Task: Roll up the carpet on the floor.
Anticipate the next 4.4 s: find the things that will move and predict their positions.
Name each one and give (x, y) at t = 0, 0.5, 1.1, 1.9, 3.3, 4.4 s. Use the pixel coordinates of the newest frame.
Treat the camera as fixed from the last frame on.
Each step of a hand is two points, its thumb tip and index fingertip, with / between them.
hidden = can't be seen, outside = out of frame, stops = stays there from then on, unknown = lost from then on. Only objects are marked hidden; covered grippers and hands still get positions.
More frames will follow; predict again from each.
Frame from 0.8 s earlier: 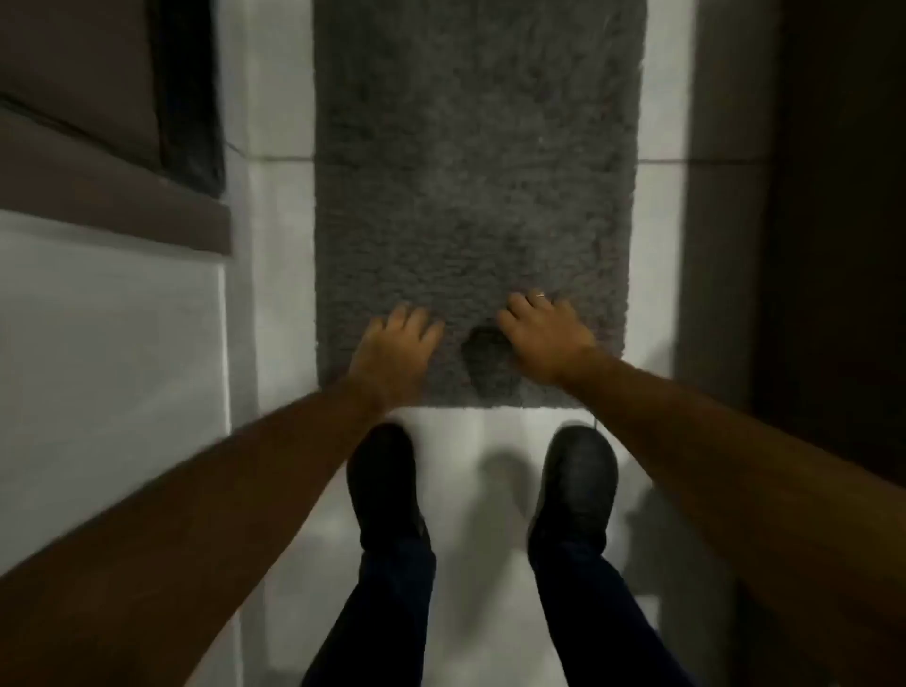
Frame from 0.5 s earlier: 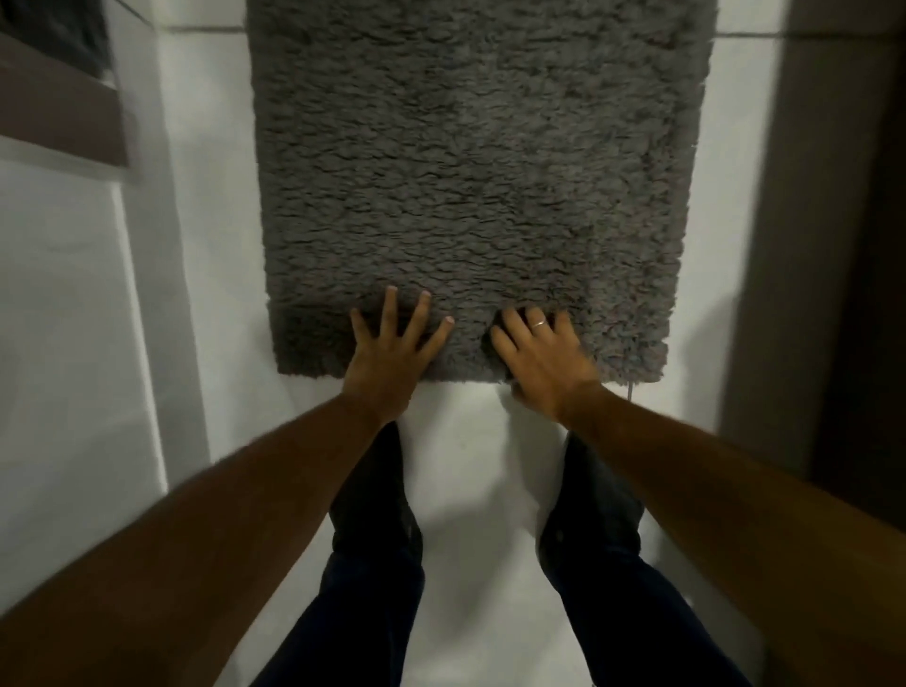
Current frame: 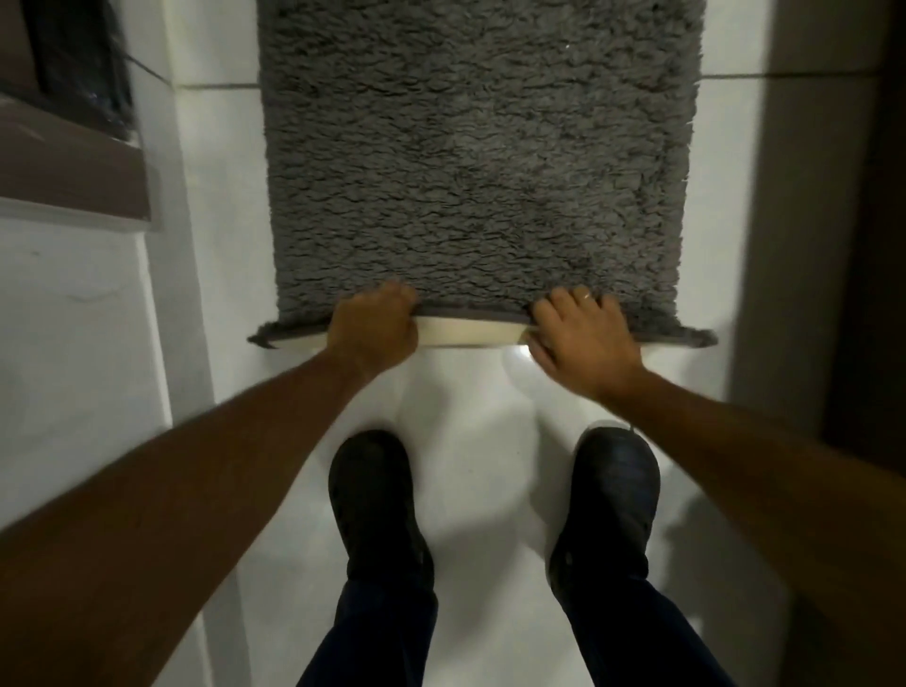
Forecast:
gray shaggy carpet with cream backing: (481, 170) (478, 159) (480, 175) (478, 169) (490, 154) (490, 127)
left hand: (406, 318)/(404, 305) (385, 345)/(394, 279) (370, 359)/(373, 325) (366, 299)/(370, 254) (380, 330)/(370, 283) (387, 251)/(384, 165)
right hand: (530, 339)/(545, 318) (547, 344)/(561, 281) (582, 355)/(589, 317) (581, 299)/(588, 251) (570, 333)/(583, 278) (588, 255)/(587, 181)

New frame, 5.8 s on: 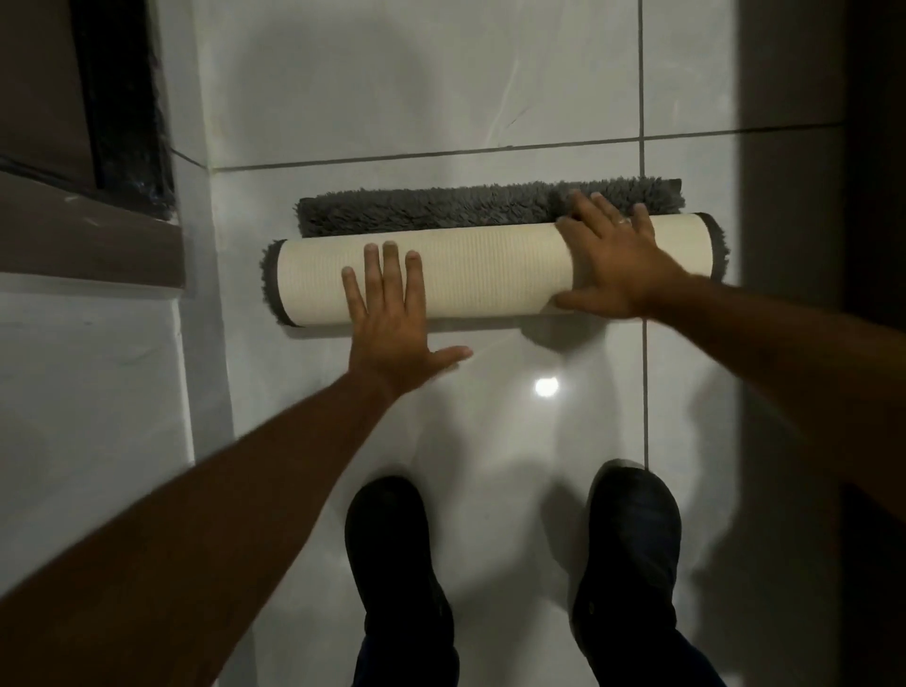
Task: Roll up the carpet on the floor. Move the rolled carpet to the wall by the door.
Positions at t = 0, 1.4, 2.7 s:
gray shaggy carpet with cream backing: (493, 262) outside hidden
left hand: (466, 344)/(409, 256) outside unknown
right hand: (548, 298)/(560, 218) outside unknown

